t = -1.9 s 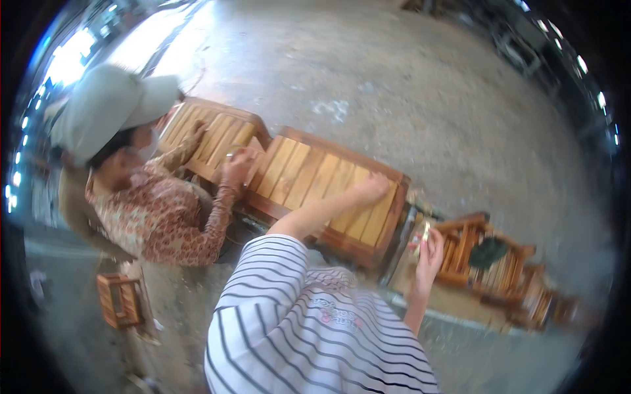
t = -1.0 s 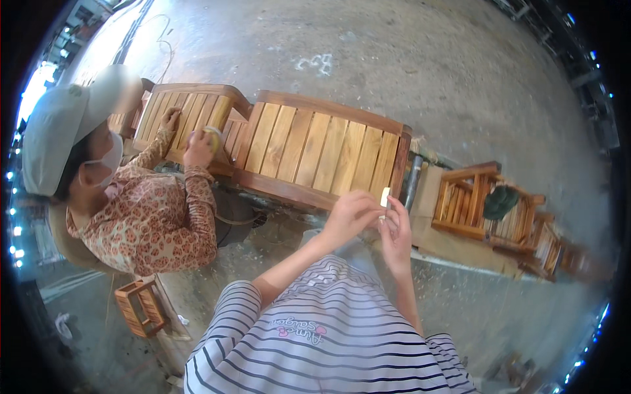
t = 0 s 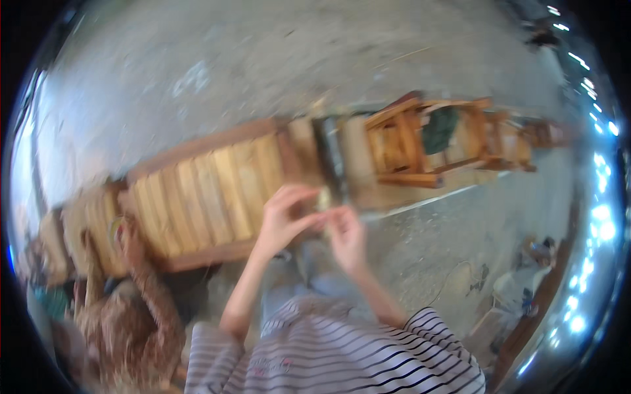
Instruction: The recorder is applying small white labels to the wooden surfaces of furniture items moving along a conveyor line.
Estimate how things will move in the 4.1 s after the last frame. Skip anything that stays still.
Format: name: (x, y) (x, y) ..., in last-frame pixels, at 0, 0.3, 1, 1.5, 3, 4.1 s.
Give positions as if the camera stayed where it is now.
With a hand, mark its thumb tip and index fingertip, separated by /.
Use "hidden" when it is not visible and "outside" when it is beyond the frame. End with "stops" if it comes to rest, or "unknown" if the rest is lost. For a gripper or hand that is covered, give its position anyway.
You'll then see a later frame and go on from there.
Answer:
roll of white masking tape: (323, 202) (321, 203) (345, 209) (328, 220) (341, 243) (376, 242)
left hand: (318, 216)/(314, 196) (311, 211)/(310, 209) (259, 145)/(253, 138) (262, 150)/(253, 125) (232, 192)/(233, 192) (239, 160)/(201, 140)
right hand: (329, 214)/(327, 215) (318, 219)/(319, 219) (345, 225)/(342, 222) (331, 234)/(328, 223) (343, 257)/(343, 255) (387, 249)/(384, 246)

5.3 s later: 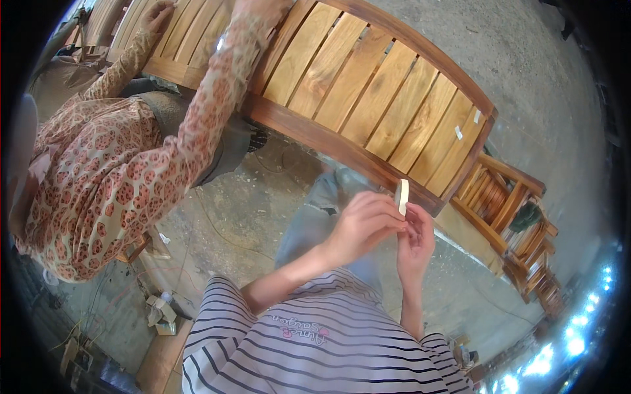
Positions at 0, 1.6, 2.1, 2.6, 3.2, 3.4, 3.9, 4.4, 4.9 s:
roll of white masking tape: (402, 198) (474, 173) (426, 219) (364, 230) (356, 238) (372, 250) (430, 256) (473, 177) hidden
left hand: (394, 229)/(399, 221) (385, 90)/(380, 44) unknown
right hand: (397, 227)/(405, 210) (470, 180)/(472, 177) (428, 225)/(433, 220) (365, 241)/(371, 228) (357, 245)/(356, 244) (370, 259)/(370, 258) (432, 267)/(432, 263) (469, 175)/(476, 176) (469, 173)/(469, 177)

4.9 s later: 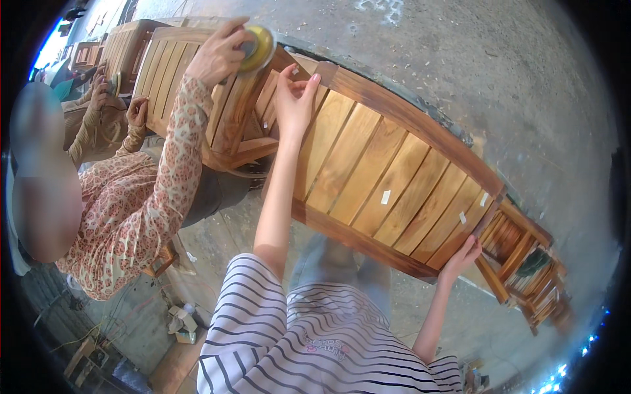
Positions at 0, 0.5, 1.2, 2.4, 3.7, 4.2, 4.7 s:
slatted wooden stool: (385, 172) (393, 177) (388, 180) (357, 217) (401, 247) (401, 247) (324, 212)
left hand: (318, 79)/(295, 69) (320, 82)/(296, 66) (317, 96)/(290, 78) (349, 203)/(350, 184) (428, 268)/(436, 262) (428, 255)/(429, 250) (302, 112)/(309, 77)
right hand: (473, 238)/(475, 237) (475, 241)/(476, 238) (475, 243)/(475, 242) (420, 296)/(432, 290) (433, 264)/(443, 254) (427, 263)/(434, 265) (424, 255)/(431, 255)

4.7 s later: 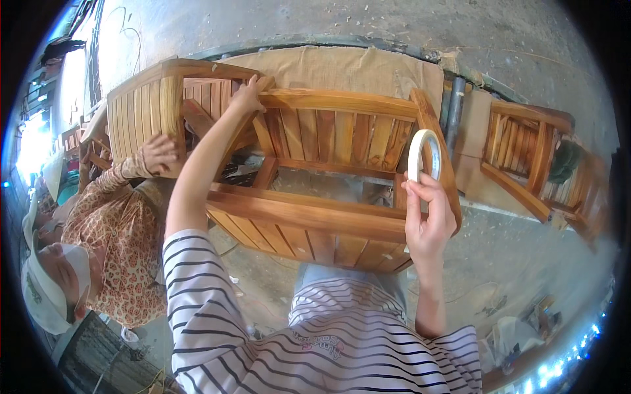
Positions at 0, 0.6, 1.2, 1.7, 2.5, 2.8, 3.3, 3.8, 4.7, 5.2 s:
roll of white masking tape: (425, 158) (438, 130) (541, 228) (493, 300) (526, 282) (546, 273) (560, 252) (560, 238) (591, 214) (596, 215)
slatted wooden stool: (325, 187) (330, 173) (364, 103) (383, 121) stops
dark green cloth: (564, 162) (564, 162) (564, 162) (564, 162) (592, 200) (590, 235) (600, 227) (548, 203) (574, 183) (580, 206)
left hand: (267, 104)/(260, 72) (279, 57)/(276, 43) (405, 34)/(377, 33) (550, 233)/(561, 210) (586, 204)/(595, 189) (584, 237)/(595, 230) (591, 230)/(600, 218) (549, 206)/(555, 192) (567, 202)/(581, 181) (572, 218)/(581, 206)
right hand: (407, 190)/(415, 187) (425, 150)/(429, 148) (548, 234)/(549, 231) (498, 297)/(499, 296) (528, 282)/(529, 277) (548, 270)/(549, 267) (562, 249)/(562, 244) (561, 242)/(561, 236) (595, 218)/(595, 213) (595, 217)/(596, 213)

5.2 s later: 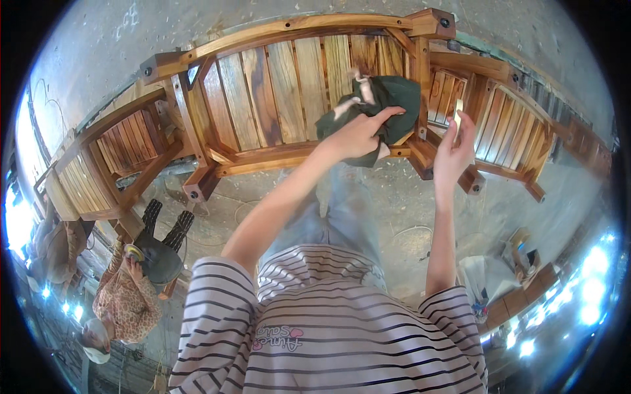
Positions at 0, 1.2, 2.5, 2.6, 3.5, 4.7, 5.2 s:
roll of white masking tape: (457, 118) (474, 128) (464, 119) (463, 120) (551, 206) hidden hidden
slatted wooden stool: (301, 94) (301, 94) (301, 94) (301, 94) (301, 94) (309, 151) (310, 127)
dark green cloth: (377, 113) (363, 60) (233, 134) (246, 132) (509, 157) (499, 142) (499, 142)
left hand: (369, 141)/(397, 113) (354, 71)/(368, 40) (237, 158)/(229, 109) (258, 153)/(256, 100) (513, 129)/(525, 85) (199, 160)/(183, 144) (191, 152)/(182, 140)
right hand: (456, 123)/(459, 114) (473, 127)/(481, 119) (463, 119)/(471, 113) (463, 123)/(470, 116) (553, 209)/(557, 209) (427, 125)/(423, 125) (439, 119)/(436, 115)

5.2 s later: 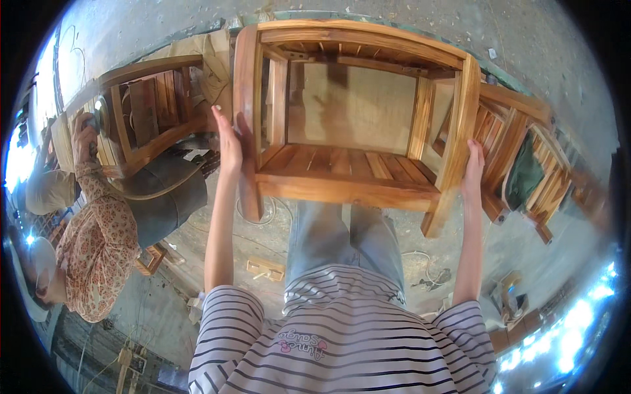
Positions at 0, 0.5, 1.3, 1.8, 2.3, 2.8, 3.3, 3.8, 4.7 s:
roll of white masking tape: hidden (484, 142) (543, 202) (530, 176) (566, 228) (516, 220) (519, 234) (500, 214) (471, 198)
dark green cloth: (524, 172) (524, 172) (524, 172) (514, 164) (546, 197) (462, 130) (432, 176) (238, 114) (241, 178)
left hand: (222, 119)/(213, 107) (282, 65)/(261, 45) (311, 31)/(278, 43) (311, 27)/(296, 40) (330, 33)/(313, 38) (489, 103)/(482, 81) (433, 201)/(435, 196) (241, 113)/(223, 94) (251, 198)/(238, 183)
right hand: (471, 141)/(467, 138) (486, 145)/(490, 139) (538, 200)/(546, 195) (520, 169)/(539, 169) (552, 211)/(573, 212) (512, 225)/(525, 206) (531, 242)/(536, 225) (511, 219)/(519, 200) (485, 203)/(488, 181)

